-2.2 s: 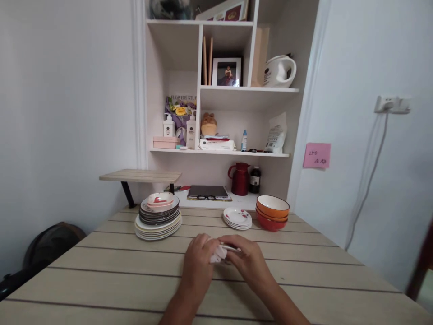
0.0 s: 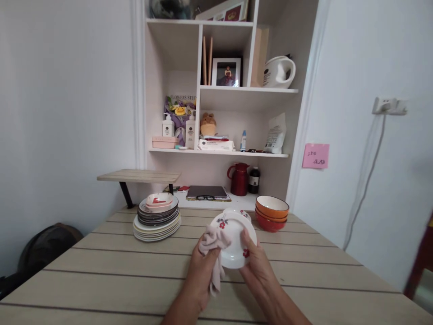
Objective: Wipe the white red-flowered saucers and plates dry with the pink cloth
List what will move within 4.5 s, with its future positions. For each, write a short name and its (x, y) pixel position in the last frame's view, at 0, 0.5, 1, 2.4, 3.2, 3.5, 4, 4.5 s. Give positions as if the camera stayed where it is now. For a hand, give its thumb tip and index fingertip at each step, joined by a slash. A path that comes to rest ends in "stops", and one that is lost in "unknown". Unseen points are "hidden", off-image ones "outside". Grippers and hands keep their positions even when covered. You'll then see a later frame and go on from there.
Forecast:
white red-flowered saucer: (232, 240) (224, 243) (225, 239) (221, 242) (225, 242) (221, 244) (224, 257) (228, 244)
pink cloth: (214, 250) (211, 249) (207, 246) (202, 247) (209, 249) (202, 247) (207, 248) (213, 253)
left hand: (223, 244)/(219, 233) (208, 257)/(217, 241) (217, 242)/(211, 232) (214, 242)/(209, 234) (219, 245)/(214, 234) (213, 245)/(207, 232) (218, 246)/(213, 236) (224, 243)/(217, 233)
right hand: (242, 229)/(238, 221) (225, 248)/(222, 247) (237, 231)/(230, 224) (227, 240)/(227, 230) (234, 237)/(230, 230) (226, 244)/(224, 233) (230, 236)/(222, 237) (237, 230)/(230, 227)

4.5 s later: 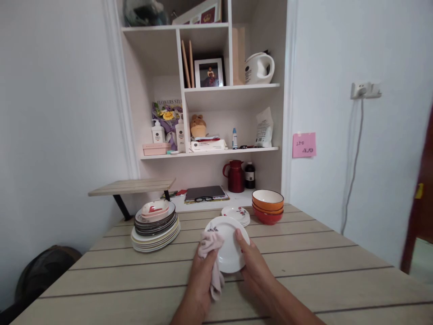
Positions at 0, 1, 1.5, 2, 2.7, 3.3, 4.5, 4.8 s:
white red-flowered saucer: (227, 245) (228, 243) (224, 252) (223, 251) (226, 263) (223, 248) (221, 248) (225, 253)
pink cloth: (212, 256) (214, 270) (211, 252) (216, 263) (220, 263) (220, 258) (218, 258) (222, 263)
left hand: (221, 245)/(215, 235) (210, 244)/(204, 256) (202, 240)/(199, 242) (216, 245)/(215, 241) (220, 250)/(219, 250) (214, 244)/(214, 238) (211, 243)/(212, 239) (215, 246)/(214, 237)
right hand: (234, 230)/(227, 227) (234, 234)/(232, 234) (228, 239)/(224, 233) (227, 241)/(221, 232) (223, 246)/(228, 252) (232, 231)/(227, 224) (227, 238)/(222, 231) (227, 241)/(224, 228)

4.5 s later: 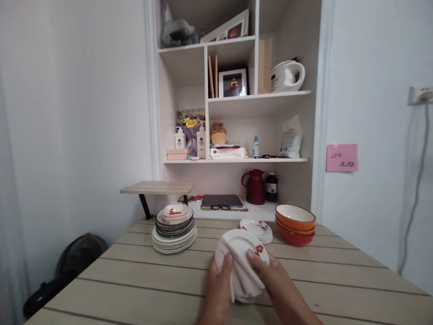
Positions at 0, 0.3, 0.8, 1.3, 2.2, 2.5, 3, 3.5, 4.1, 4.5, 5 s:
white red-flowered saucer: (242, 262) (247, 268) (249, 271) (252, 276) (247, 268) (238, 260) (241, 266) (243, 257) (257, 247) (248, 259) (240, 261)
pink cloth: (238, 272) (243, 278) (243, 278) (232, 287) (242, 296) (232, 291) (227, 281) (239, 290) (251, 281) (236, 270) (232, 272)
left hand: (231, 254)/(232, 251) (236, 258)/(234, 249) (235, 260)/(224, 243) (222, 252)/(237, 257) (238, 256)/(235, 250) (231, 252)/(225, 246) (237, 257)/(233, 254) (234, 252)/(230, 246) (245, 265)/(243, 244) (231, 251)/(227, 237) (232, 252)/(228, 242)
right hand: (249, 251)/(243, 243) (250, 255)/(246, 240) (252, 250)/(243, 247) (249, 256)/(246, 259) (254, 248)/(249, 251) (248, 252)/(243, 242) (243, 263)/(251, 263) (254, 245)/(247, 240) (270, 237)/(263, 230) (258, 244)/(250, 237) (244, 262)/(241, 243)

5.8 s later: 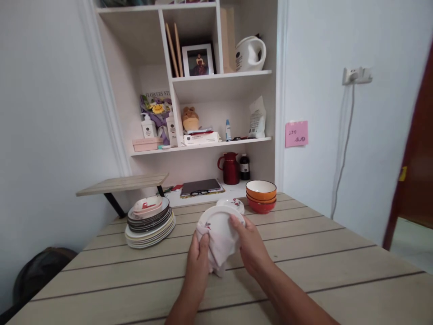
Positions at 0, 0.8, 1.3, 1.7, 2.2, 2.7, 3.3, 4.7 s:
white red-flowered saucer: (221, 232) (218, 244) (217, 237) (217, 233) (215, 238) (220, 232) (217, 234) (213, 248)
pink cloth: (216, 247) (212, 250) (213, 248) (211, 246) (210, 246) (216, 248) (206, 243) (206, 267)
left hand: (207, 234)/(207, 227) (208, 240)/(209, 241) (208, 234)/(207, 227) (205, 236)/(206, 231) (207, 238)/(208, 239) (210, 235)/(209, 229) (201, 242)/(204, 234) (203, 239)/(206, 241)
right hand: (230, 217)/(225, 214) (218, 236)/(219, 239) (226, 223)/(223, 217) (222, 228)/(222, 219) (221, 231)/(223, 236) (229, 220)/(227, 218) (220, 234)/(219, 236) (214, 243)/(216, 249)

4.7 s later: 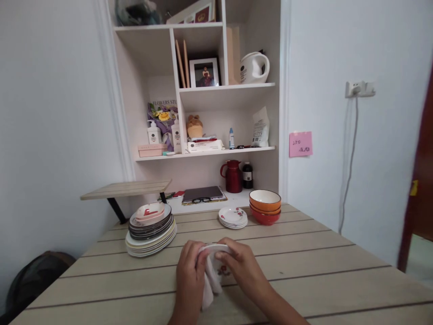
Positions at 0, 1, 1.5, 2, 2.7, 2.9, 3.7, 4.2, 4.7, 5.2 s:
white red-flowered saucer: (216, 260) (217, 248) (217, 250) (219, 253) (221, 268) (221, 257) (218, 248) (218, 245) (218, 245) (218, 249)
pink cloth: (209, 281) (212, 266) (211, 264) (212, 265) (216, 273) (214, 265) (211, 254) (212, 260) (211, 257) (212, 255)
left hand: (206, 250)/(209, 252) (208, 246)/(207, 243) (209, 246)/(206, 244) (211, 251)/(211, 253) (213, 252)/(213, 255) (206, 246)/(206, 239) (208, 255)/(214, 251) (209, 245)/(208, 243) (209, 251)/(210, 247) (210, 258)/(214, 255)
right hand: (217, 254)/(219, 261) (225, 240)/(222, 239) (224, 242)/(219, 241) (218, 254)/(227, 254) (221, 248)/(227, 261) (227, 236)/(221, 238) (226, 247)/(221, 246) (226, 237)/(222, 236) (224, 245)/(221, 234) (222, 251)/(220, 254)

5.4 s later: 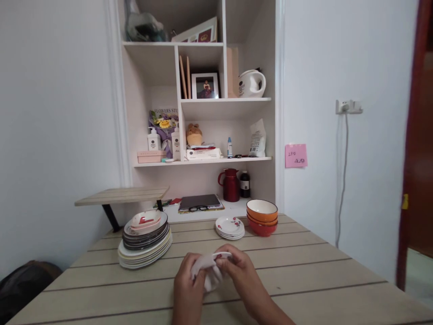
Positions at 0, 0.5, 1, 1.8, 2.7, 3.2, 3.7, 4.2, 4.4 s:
white red-flowered saucer: (213, 263) (213, 254) (217, 266) (209, 269) (217, 278) (220, 276) (222, 277) (218, 289) (218, 292)
pink cloth: (208, 272) (208, 270) (209, 274) (199, 279) (208, 286) (213, 283) (207, 292) (201, 302) (206, 301)
left hand: (209, 262)/(205, 264) (205, 256)/(204, 253) (211, 266)/(212, 267) (203, 259)/(202, 259) (209, 271)/(202, 257) (204, 261)/(204, 257) (213, 263)/(213, 255) (212, 256)/(210, 264) (211, 253)/(211, 261)
right hand: (217, 260)/(216, 262) (222, 249)/(217, 242) (221, 261)/(224, 261) (218, 254)/(213, 250) (215, 257)/(211, 258) (219, 255)/(214, 257) (221, 256)/(217, 261) (219, 262)/(213, 265) (220, 260)/(214, 261)

